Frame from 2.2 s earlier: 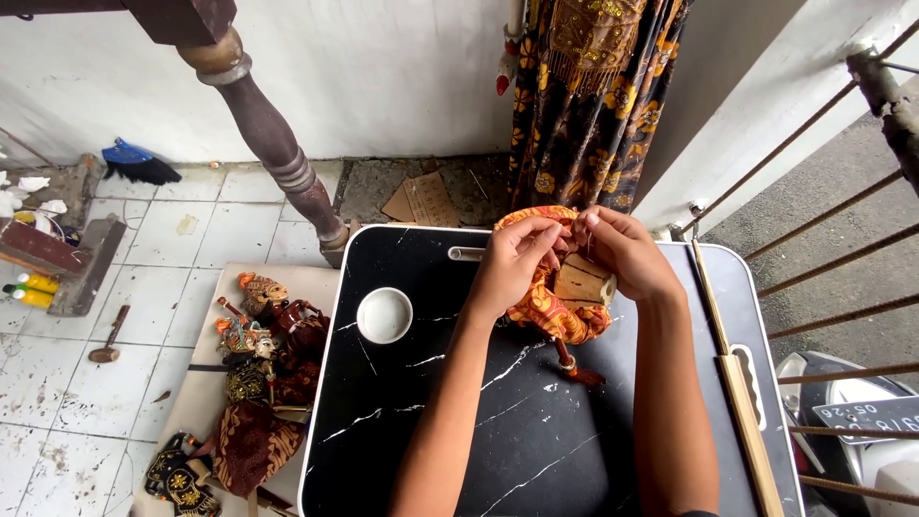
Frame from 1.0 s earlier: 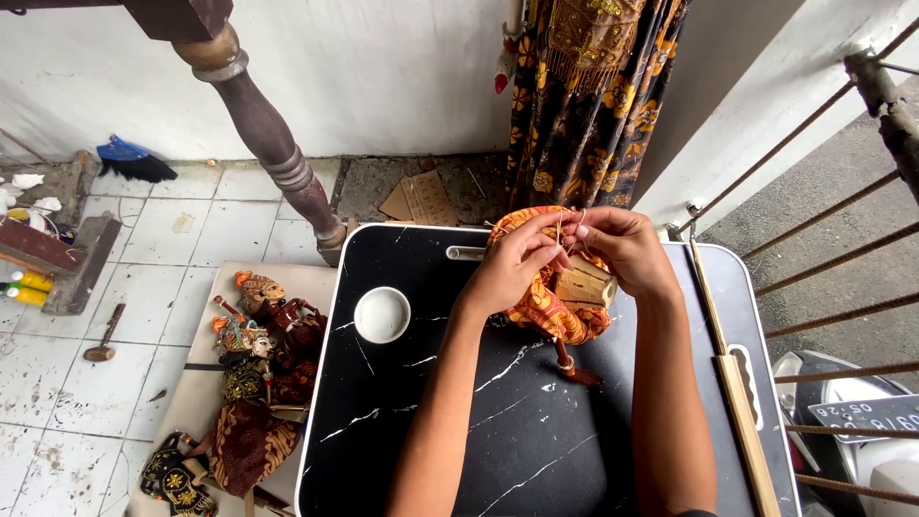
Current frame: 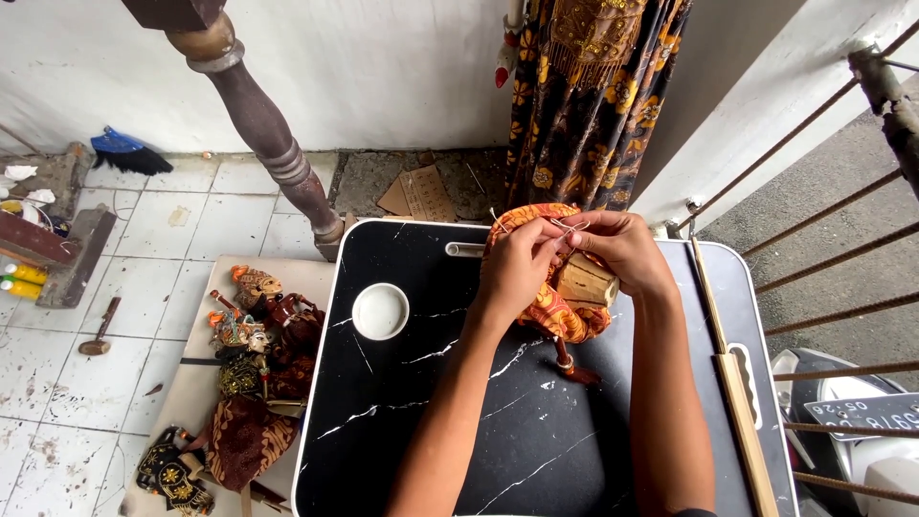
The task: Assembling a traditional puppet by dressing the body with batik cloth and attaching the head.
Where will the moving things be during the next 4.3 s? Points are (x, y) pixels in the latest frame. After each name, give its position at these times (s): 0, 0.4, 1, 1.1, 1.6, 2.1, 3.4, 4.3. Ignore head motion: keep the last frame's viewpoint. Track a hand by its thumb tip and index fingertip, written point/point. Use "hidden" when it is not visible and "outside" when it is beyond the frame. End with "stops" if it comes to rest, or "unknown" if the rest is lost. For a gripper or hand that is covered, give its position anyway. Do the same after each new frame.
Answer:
left hand: (556, 242)/(563, 236) (557, 238)/(564, 236) (552, 235)/(554, 229) (552, 234)/(552, 228) (559, 235)/(561, 231) (556, 241)/(570, 225) (547, 303)/(546, 306) (547, 291)/(553, 265)
right hand: (557, 243)/(561, 226) (562, 229)/(563, 222) (567, 233)/(566, 226) (568, 237)/(566, 229) (573, 247)/(566, 240) (567, 237)/(563, 233) (593, 255)/(589, 245) (569, 326)/(576, 267)

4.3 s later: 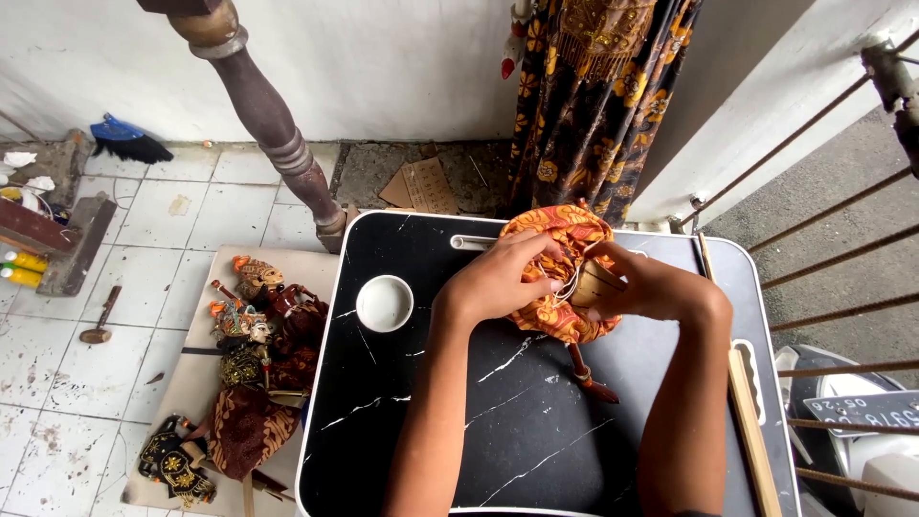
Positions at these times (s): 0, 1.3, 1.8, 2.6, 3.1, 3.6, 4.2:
wooden puppet body with orange batik cloth: (564, 276) (562, 229) (540, 202) (509, 207) (531, 247) (547, 284) (540, 292)
left hand: (556, 284)/(562, 258) (530, 261)/(517, 194) (522, 210)/(493, 179) (485, 194)/(457, 166) (488, 202)/(478, 200) (506, 209)/(504, 224) (532, 241)/(523, 210)
right hand: (577, 320)/(585, 260) (542, 278)/(549, 214) (601, 242)/(600, 241) (637, 210)/(656, 176) (540, 284)/(568, 203) (576, 311)/(580, 201) (559, 284)/(555, 267)

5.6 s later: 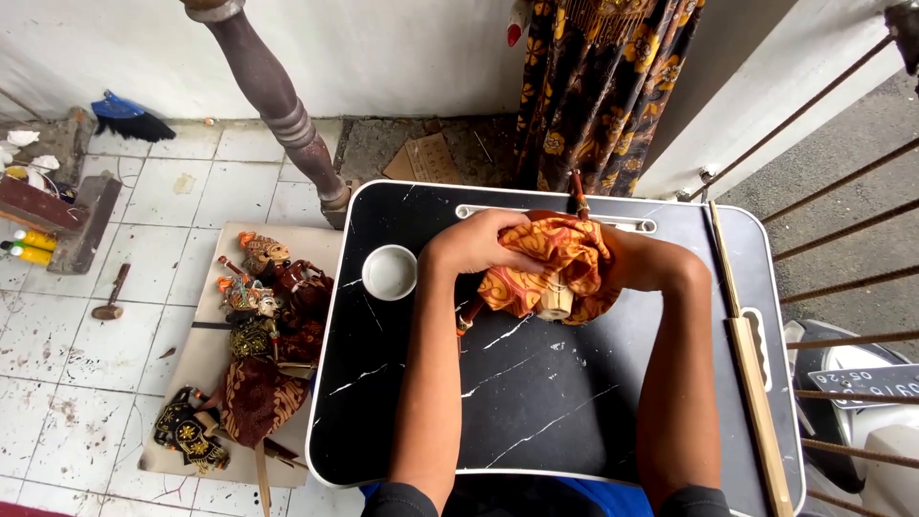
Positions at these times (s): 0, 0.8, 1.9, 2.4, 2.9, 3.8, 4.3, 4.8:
painted puppet head with orange crest: hidden hidden hidden hidden hidden hidden outside (509, 151)
left hand: (543, 275)/(542, 244) (574, 171)/(578, 148) unknown
right hand: (593, 289)/(562, 242) (650, 190)/(642, 150) unknown

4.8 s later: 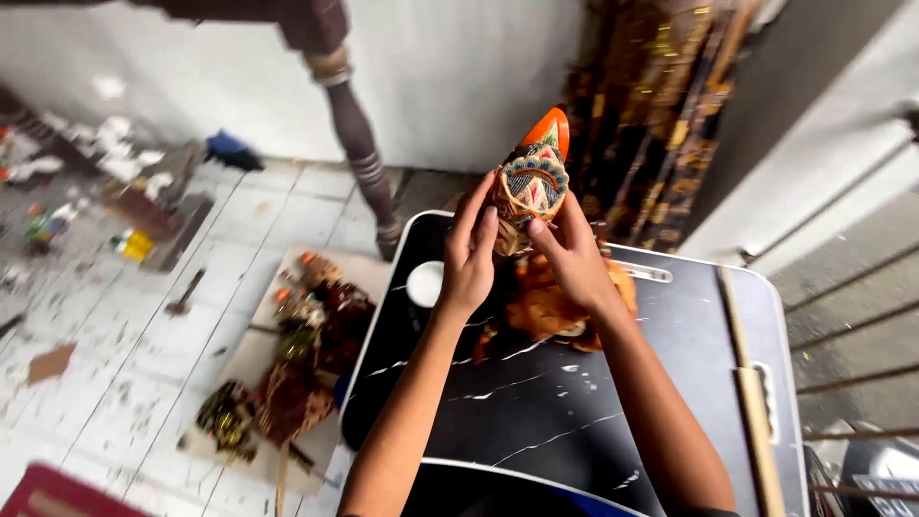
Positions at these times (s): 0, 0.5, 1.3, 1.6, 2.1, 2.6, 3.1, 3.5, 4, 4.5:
wooden puppet body with orange batik cloth: (563, 302) (563, 302) (563, 302) (563, 302) (563, 302) (563, 302) (563, 302) (574, 289) (575, 293) (576, 245)
painted puppet head with orange crest: (531, 184) (430, 235) (433, 252) (423, 256) stops
long wooden rod: (752, 399) (752, 399) (752, 399) (752, 399) (752, 399) (751, 408) (721, 353) (624, 330) (612, 320) (616, 329)
left hand: (493, 213)/(491, 173) (396, 244)/(394, 222) (399, 233)/(392, 217) (472, 219)/(466, 202) (771, 259)/(777, 252) (721, 276)/(733, 273) (734, 229)/(738, 202) (567, 313)/(580, 248) (580, 316)/(580, 244) (566, 235)/(570, 209)
right hand: (531, 223)/(542, 174) (404, 241)/(437, 218) (416, 260)/(448, 206) (515, 223)/(528, 178) (783, 269)/(810, 239) (727, 320)/(753, 293) (720, 255)/(715, 235) (618, 231)/(612, 216) (611, 223)/(609, 210) (613, 235)/(613, 214)

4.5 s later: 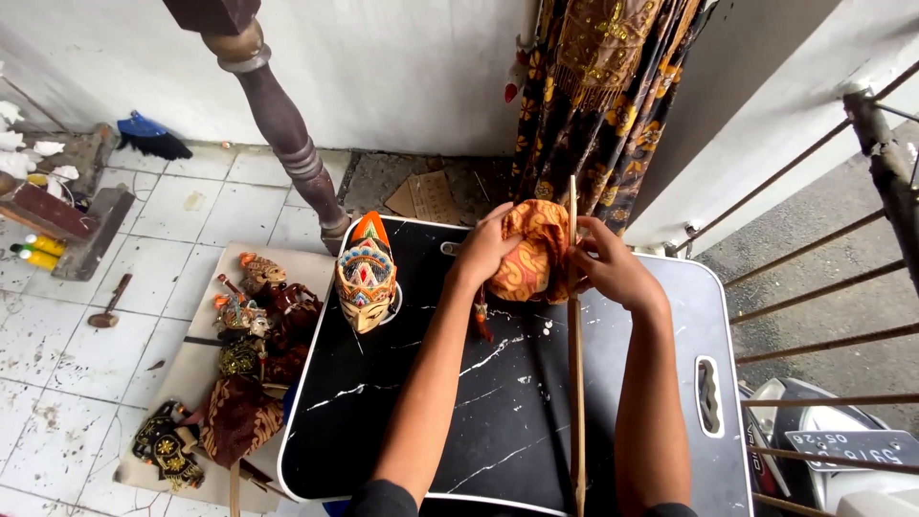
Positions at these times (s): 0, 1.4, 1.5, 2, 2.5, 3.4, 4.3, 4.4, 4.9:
long wooden rod: (576, 352) (559, 360) (561, 361) (568, 366) (562, 383) (575, 402) (566, 410) (565, 408) (579, 406)
left hand: (520, 242)/(524, 213) (504, 234)/(533, 185) (500, 233)/(541, 185) (525, 279)/(544, 220) (517, 255)/(535, 211) (519, 254)/(531, 211) stops
right hand: (569, 248)/(569, 223) (563, 260)/(564, 204) (566, 261)/(568, 202) (571, 260)/(580, 205) (557, 290)/(546, 228) (561, 308)/(548, 258) (548, 309)/(544, 263) (534, 329)/(542, 259) (552, 298)/(543, 265)

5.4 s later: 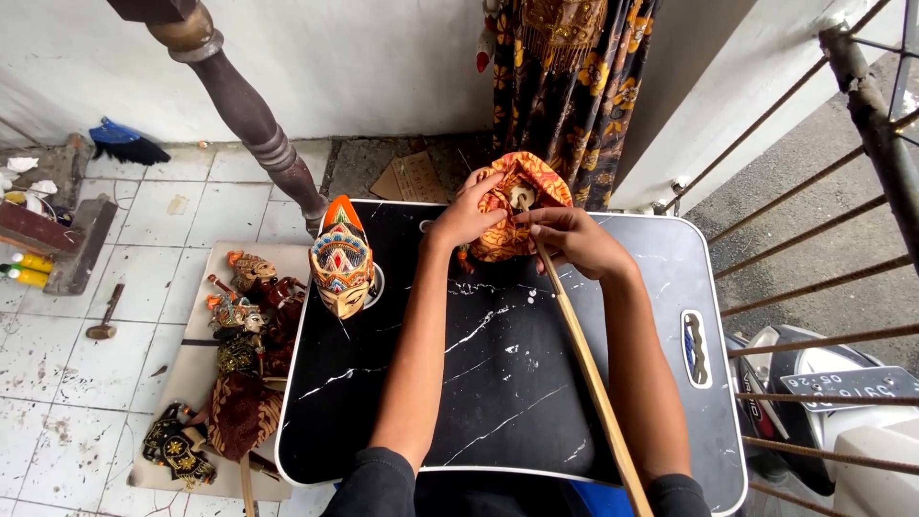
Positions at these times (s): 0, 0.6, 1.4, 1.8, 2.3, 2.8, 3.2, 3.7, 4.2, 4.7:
wooden puppet body with orange batik cloth: (520, 207) (526, 215) (526, 216) (526, 216) (524, 214) (513, 232) (505, 248) (504, 252) (506, 260) (471, 265)
long wooden rod: (587, 366) (591, 376) (583, 371) (560, 362) (535, 336) (492, 347) (497, 361) stops
left hand: (502, 218)/(501, 178) (501, 230)/(519, 199) (508, 233)/(521, 210) (506, 231)/(519, 211) (513, 230)/(518, 216) (507, 228)/(500, 231) (498, 241)/(487, 249) (503, 196)/(504, 169) (507, 212)/(513, 191) (411, 175)/(411, 158)
right hand: (537, 231)/(520, 221) (534, 254)/(522, 254) (535, 260)/(533, 250) (538, 304)/(537, 274) (528, 274)/(534, 263) (511, 291)/(508, 282) (530, 285)/(539, 281) (512, 262)/(513, 237) (515, 246)/(514, 231) (466, 212)/(479, 176)

